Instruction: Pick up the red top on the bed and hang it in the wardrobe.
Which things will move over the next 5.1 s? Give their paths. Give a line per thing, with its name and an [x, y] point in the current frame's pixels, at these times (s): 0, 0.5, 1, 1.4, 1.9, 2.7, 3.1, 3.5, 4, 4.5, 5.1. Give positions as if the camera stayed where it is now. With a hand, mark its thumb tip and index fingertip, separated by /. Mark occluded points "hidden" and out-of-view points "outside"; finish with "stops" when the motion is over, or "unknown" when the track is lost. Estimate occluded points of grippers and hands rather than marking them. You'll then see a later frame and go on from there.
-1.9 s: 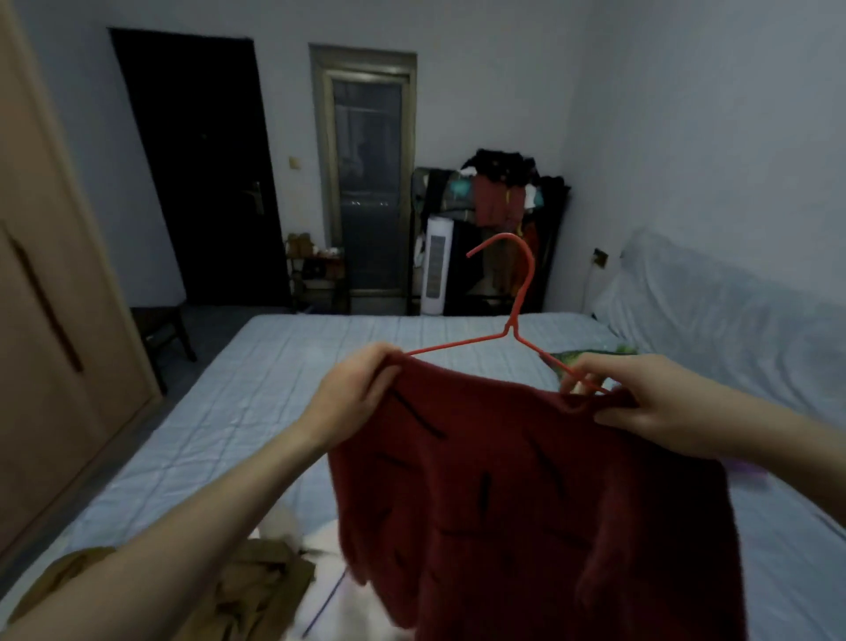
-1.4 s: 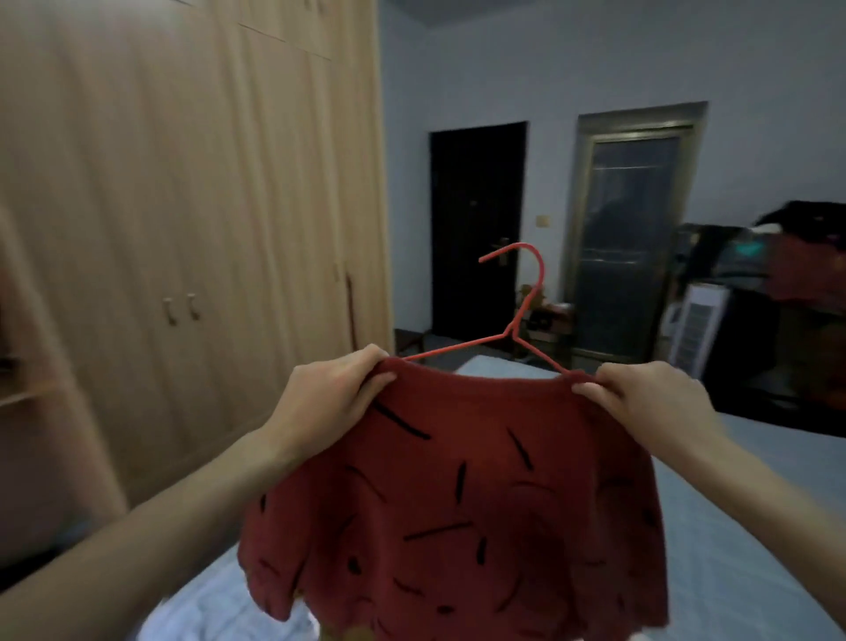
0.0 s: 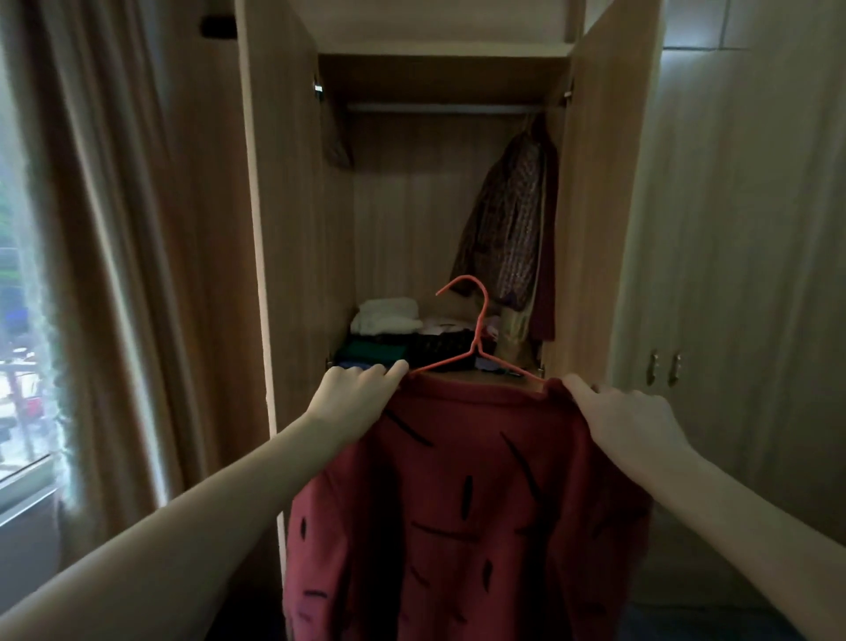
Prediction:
red patterned top on orange hanger: [465, 515] [452, 407] [451, 344] [445, 313] [464, 261] [519, 200] [524, 196] [528, 197] [509, 223] [483, 242] [483, 242]
left hand: [375, 399]/[384, 378] [386, 350]/[386, 336] [396, 304]/[395, 293] [410, 276]/[408, 269] [438, 219]/[437, 219] [497, 164]/[497, 163] [514, 177]/[509, 162] [516, 169]/[510, 162] [504, 215]/[502, 201] [478, 266]/[478, 246] [510, 319]/[516, 294]
right hand: [587, 396]/[561, 368] [531, 350]/[525, 331] [506, 294]/[495, 284] [498, 275]/[488, 267] [497, 221]/[493, 216] [530, 142]/[528, 137] [541, 134]/[540, 126] [535, 133]/[537, 135] [517, 176]/[525, 161] [492, 254]/[501, 238] [524, 335]/[540, 314]

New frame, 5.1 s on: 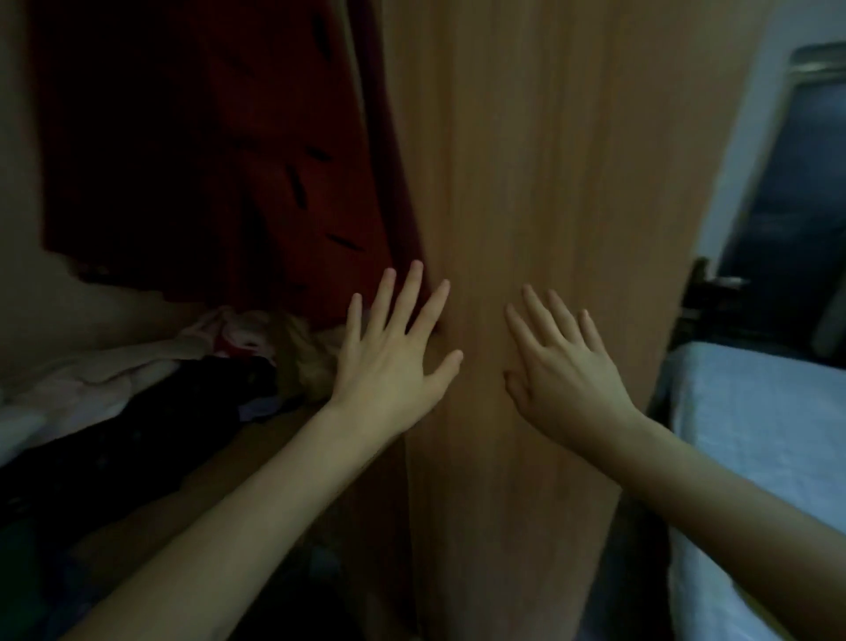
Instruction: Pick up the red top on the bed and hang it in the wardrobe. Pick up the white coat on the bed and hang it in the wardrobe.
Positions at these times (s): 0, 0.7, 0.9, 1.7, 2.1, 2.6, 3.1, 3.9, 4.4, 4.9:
left hand: [461, 346]/[441, 271] outside outside outside outside outside outside outside outside outside
right hand: [505, 372]/[512, 306] outside unknown

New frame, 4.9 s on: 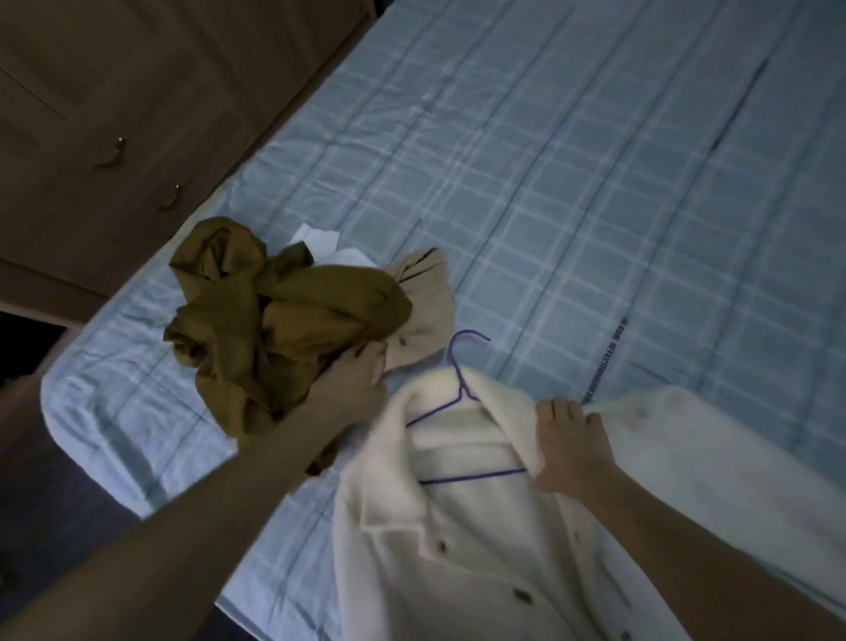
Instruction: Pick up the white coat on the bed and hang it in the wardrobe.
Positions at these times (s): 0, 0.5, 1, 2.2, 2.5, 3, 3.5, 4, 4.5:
white coat on purple hanger: [509, 549] [538, 592] outside hidden hidden hidden hidden hidden hidden
brown pants: [271, 330] [287, 359] [287, 359] [287, 359] [287, 359] [287, 359] hidden hidden hidden
left hand: [393, 372]/[377, 344] [447, 489]/[441, 457] [521, 621]/[493, 554] unknown
right hand: [537, 473]/[544, 408] [621, 575]/[628, 502] [764, 580]/[750, 532] unknown

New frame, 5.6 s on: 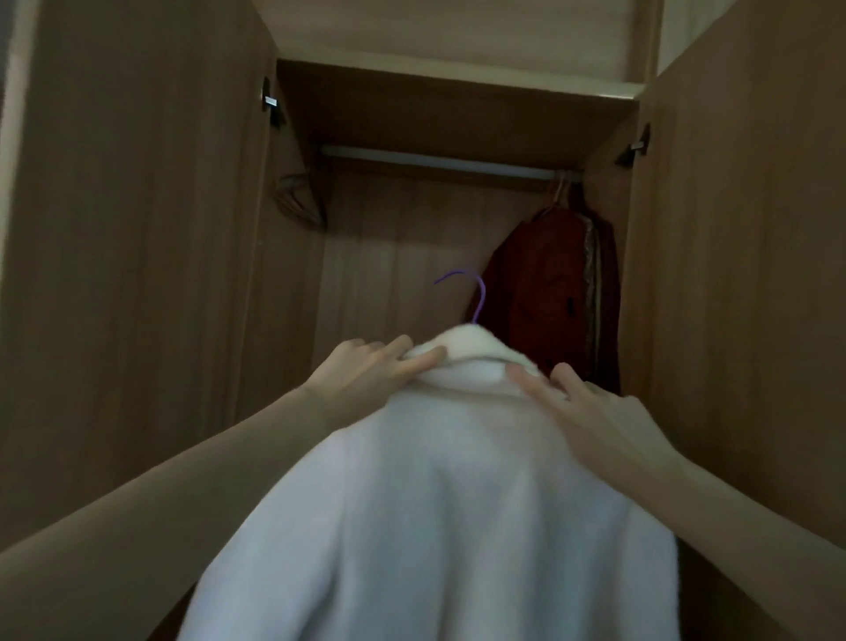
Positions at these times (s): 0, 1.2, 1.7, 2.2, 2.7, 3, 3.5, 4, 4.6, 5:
white coat on purple hanger: [456, 509] [495, 311] [533, 277] [545, 282] [539, 297] [530, 311] [503, 333] stops
left hand: [370, 379]/[434, 348] [477, 248]/[485, 229] [505, 219]/[506, 200] [534, 241]/[532, 230] [529, 278]/[522, 258] [511, 324]/[514, 299] [440, 388]/[444, 365] [407, 457]/[410, 418] [482, 557]/[486, 502] outside/[594, 600]
right hand: [577, 425]/[521, 370] [531, 257]/[517, 237] [541, 212]/[534, 202] [548, 207]/[552, 206] [551, 221]/[551, 207] [537, 250]/[544, 231] [487, 356]/[501, 332] [440, 457]/[451, 425] [517, 571]/[537, 525] outside

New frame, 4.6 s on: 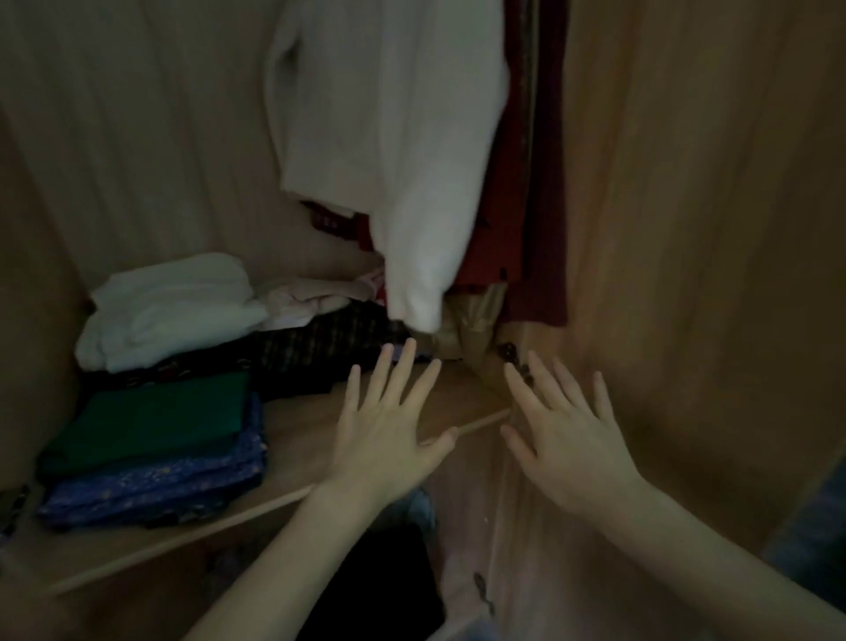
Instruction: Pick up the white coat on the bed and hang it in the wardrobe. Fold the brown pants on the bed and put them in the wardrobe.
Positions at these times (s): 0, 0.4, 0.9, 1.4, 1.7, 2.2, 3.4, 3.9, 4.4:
left hand: [457, 426]/[437, 352] [643, 540]/[618, 433] outside unknown
right hand: [502, 425]/[511, 360] [691, 568]/[700, 482] outside unknown

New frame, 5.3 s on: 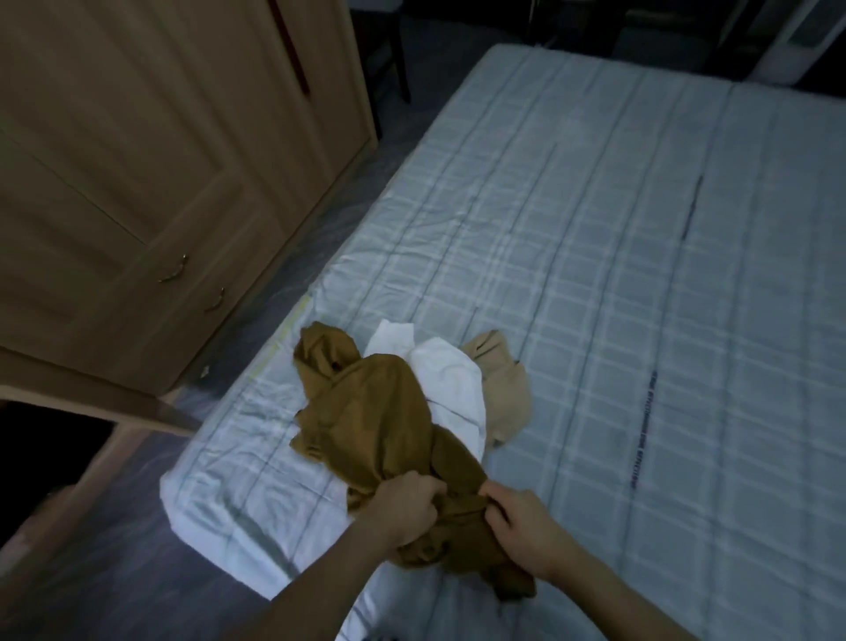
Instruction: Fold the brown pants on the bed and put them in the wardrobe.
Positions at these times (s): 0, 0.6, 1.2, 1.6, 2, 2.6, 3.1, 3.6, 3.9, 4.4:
brown pants: [403, 456] [443, 521] outside outside outside outside outside outside outside [717, 613]
left hand: [426, 499]/[441, 506] [531, 639]/[538, 532] outside [331, 570]/[412, 570] [449, 425]/[538, 437] unknown
right hand: [485, 506]/[479, 514] [595, 551]/[529, 544] outside outside outside unknown

